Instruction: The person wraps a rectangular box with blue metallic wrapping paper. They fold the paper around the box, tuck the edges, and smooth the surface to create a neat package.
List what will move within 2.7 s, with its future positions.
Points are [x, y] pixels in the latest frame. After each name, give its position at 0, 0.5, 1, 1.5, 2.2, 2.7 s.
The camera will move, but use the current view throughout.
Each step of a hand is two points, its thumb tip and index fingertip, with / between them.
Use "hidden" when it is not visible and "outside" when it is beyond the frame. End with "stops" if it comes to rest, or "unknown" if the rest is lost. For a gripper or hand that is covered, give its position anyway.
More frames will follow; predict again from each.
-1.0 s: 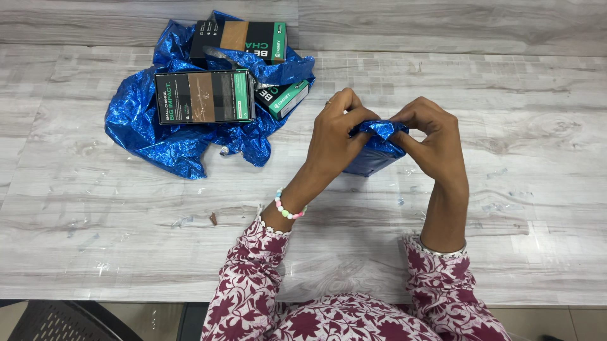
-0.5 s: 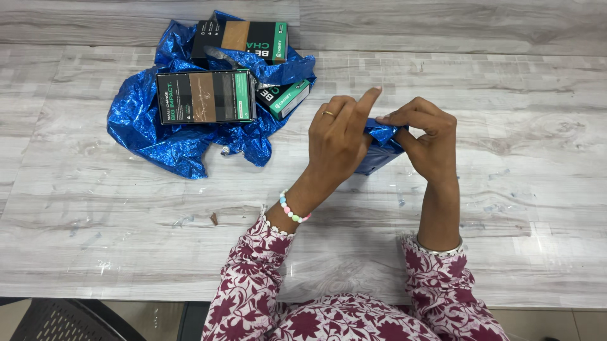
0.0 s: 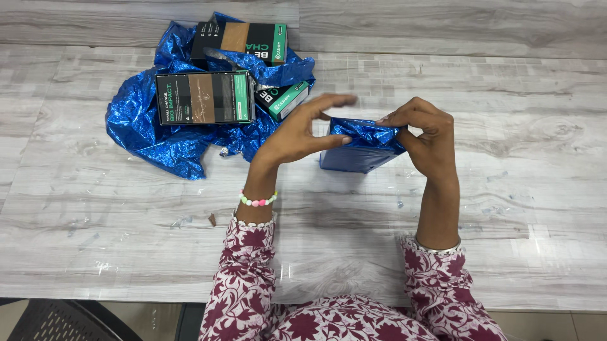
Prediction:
left hand: [350, 142]/[356, 95] [359, 119]/[361, 116] [357, 116]/[363, 113] [365, 120]/[368, 115] [354, 119]/[370, 110] [368, 123]/[370, 100]
right hand: [396, 129]/[384, 121] [391, 124]/[384, 118] [382, 141]/[377, 128] [381, 123]/[377, 109] [384, 113]/[377, 111] [381, 111]/[374, 112]

